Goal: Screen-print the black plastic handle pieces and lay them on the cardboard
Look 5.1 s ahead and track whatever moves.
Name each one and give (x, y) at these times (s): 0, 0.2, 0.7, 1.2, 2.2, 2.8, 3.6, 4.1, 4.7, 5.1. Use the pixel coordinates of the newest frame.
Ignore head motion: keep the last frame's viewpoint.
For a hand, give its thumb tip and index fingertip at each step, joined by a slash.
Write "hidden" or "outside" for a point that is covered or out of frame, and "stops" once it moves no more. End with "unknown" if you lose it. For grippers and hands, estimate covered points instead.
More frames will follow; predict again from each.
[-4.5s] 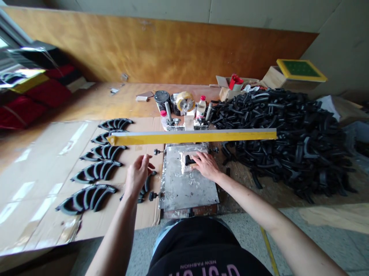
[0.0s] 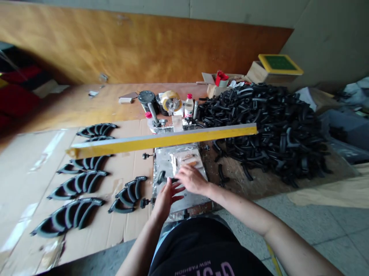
screen-printing frame with green mesh: (172, 139) (172, 139) (172, 139) (178, 138) (179, 142) (180, 155) (181, 145) (185, 170) (186, 176) (186, 176)
small ink-covered squeegee: (178, 123) (178, 123) (178, 123) (178, 123) (178, 123) (178, 123) (178, 123) (178, 123) (181, 142) (180, 161)
curved black plastic handle piece: (167, 179) (128, 212) (115, 211) (107, 216) stops
curved black plastic handle piece: hidden hidden (200, 151) (180, 160) (177, 159) hidden hidden hidden hidden hidden
left hand: (169, 178)/(176, 180) (128, 210)/(138, 210) (122, 202)/(123, 217) (128, 145)/(135, 144) (124, 139)/(139, 143) (125, 148)/(141, 149) (129, 144)/(138, 144) (139, 162)/(148, 165) (158, 178)/(155, 173) (157, 178)/(155, 173)
right hand: (180, 178)/(177, 177) (211, 160)/(204, 159) (198, 155)/(197, 154) (178, 165)/(173, 157) (163, 157)/(164, 152) unknown

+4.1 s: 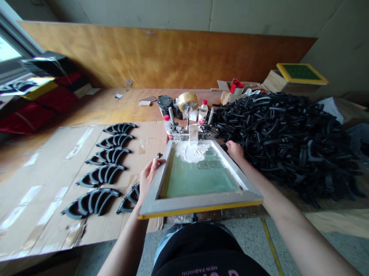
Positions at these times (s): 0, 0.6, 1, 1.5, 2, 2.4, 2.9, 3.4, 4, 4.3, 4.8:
screen-printing frame with green mesh: (197, 172) (196, 179) (196, 179) (196, 180) (200, 141) (214, 130) stops
small ink-covered squeegee: (194, 134) (197, 145) (195, 163) (193, 140) (194, 128) stops
bunch of nested black handle pieces: (135, 192) (135, 192) (135, 192) (135, 192) (135, 192) (135, 192) (124, 193) (127, 189) (134, 185) (139, 182) (142, 181)
curved black plastic handle piece: (129, 200) (129, 200) (129, 200) (129, 200) (129, 200) (129, 200) (129, 200) (127, 201) (128, 198) (130, 196) (134, 191)
curved black plastic handle piece: (123, 207) (123, 207) (123, 207) (123, 207) (123, 207) (123, 207) (123, 207) (115, 213) (119, 209) (120, 205) (123, 199)
curved black plastic handle piece: hidden hidden hidden hidden (196, 164) (152, 194) (119, 225) (109, 224) stops
left hand: (159, 160)/(165, 164) (171, 177)/(168, 172) (171, 177)/(168, 173) (166, 174)/(166, 170) (153, 145)/(161, 142) (157, 189)/(167, 195) (123, 217)/(130, 227) (137, 205)/(137, 200) (136, 200)/(134, 198) (138, 198)/(136, 197) (144, 195)/(138, 191)

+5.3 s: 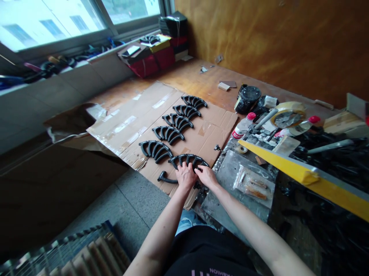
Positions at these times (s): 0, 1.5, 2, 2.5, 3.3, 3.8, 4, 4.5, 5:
screen-printing frame with green mesh: (306, 172) (306, 172) (306, 172) (306, 172) (275, 169) (278, 172) (275, 176) (280, 177) (265, 208)
bunch of nested black handle pieces: (196, 161) (223, 113) stops
curved black plastic handle piece: (182, 161) (214, 110) stops
curved black plastic handle piece: (174, 163) (209, 110) stops
curved black plastic handle piece: (167, 179) hidden hidden (198, 167) (207, 180) stops
curved black plastic handle piece: hidden hidden hidden (309, 218) (248, 183) (249, 181) (254, 184) hidden hidden
left hand: (195, 170)/(191, 168) (217, 130)/(215, 124) unknown

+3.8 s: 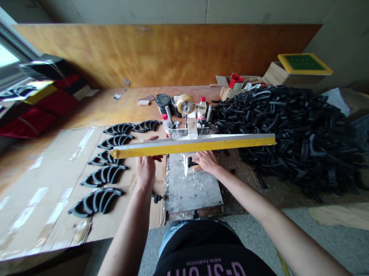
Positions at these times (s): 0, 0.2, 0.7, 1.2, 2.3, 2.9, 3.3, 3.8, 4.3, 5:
screen-printing frame with green mesh: (194, 144) (193, 148) (194, 145) (196, 171) (195, 177) (195, 179) (193, 141) (186, 144) (186, 144) (193, 161)
small ink-covered squeegee: (192, 128) (192, 128) (192, 128) (192, 128) (195, 165) (192, 139) (191, 129) stops
curved black plastic handle piece: (193, 162) (196, 162) hidden hidden hidden hidden (196, 162) (154, 188) (147, 190) hidden
left hand: (150, 146)/(157, 143) (152, 149)/(157, 144) (150, 147)/(158, 146) (154, 161)/(162, 162) (171, 177)/(168, 172) (165, 174)/(165, 168) (148, 145)/(155, 140) (163, 185)/(168, 194) (151, 183)/(147, 194) (146, 153)/(161, 154)
right hand: (193, 160)/(194, 153) (205, 150)/(203, 147) unknown

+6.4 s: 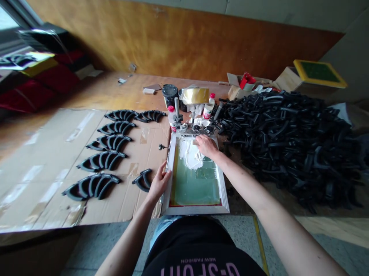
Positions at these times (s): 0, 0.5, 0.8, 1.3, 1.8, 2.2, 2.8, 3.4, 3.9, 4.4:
screen-printing frame with green mesh: (195, 173) (195, 174) (195, 175) (203, 157) (201, 141) (201, 141) (201, 141) (203, 138) (197, 176) (196, 174)
small ink-covered squeegee: (197, 142) (197, 162) (196, 164) (201, 123) (201, 123) (201, 123) (201, 123) (201, 123) (201, 123) (196, 161)
curved black plastic handle piece: hidden hidden hidden hidden (178, 175) (133, 193) (142, 186) (139, 186) (135, 185) (135, 185)
curved black plastic handle piece: hidden hidden hidden hidden hidden hidden (210, 157) (194, 160) hidden hidden
left hand: (171, 171)/(166, 163) (171, 171)/(168, 165) (171, 171)/(168, 165) (155, 145)/(164, 143) (178, 175)/(184, 182) (136, 189)/(141, 199) (141, 174)/(143, 183) (152, 129)/(164, 133) (168, 167)/(169, 162) (172, 171)/(168, 164)
right hand: (199, 144)/(196, 143) (201, 163)/(198, 165) (199, 163)/(195, 164) (223, 135)/(222, 131) (191, 175)/(188, 174) (226, 151)/(224, 149) (213, 159)/(211, 157) (192, 167)/(189, 158) (219, 140)/(220, 131) (202, 161)/(198, 163)

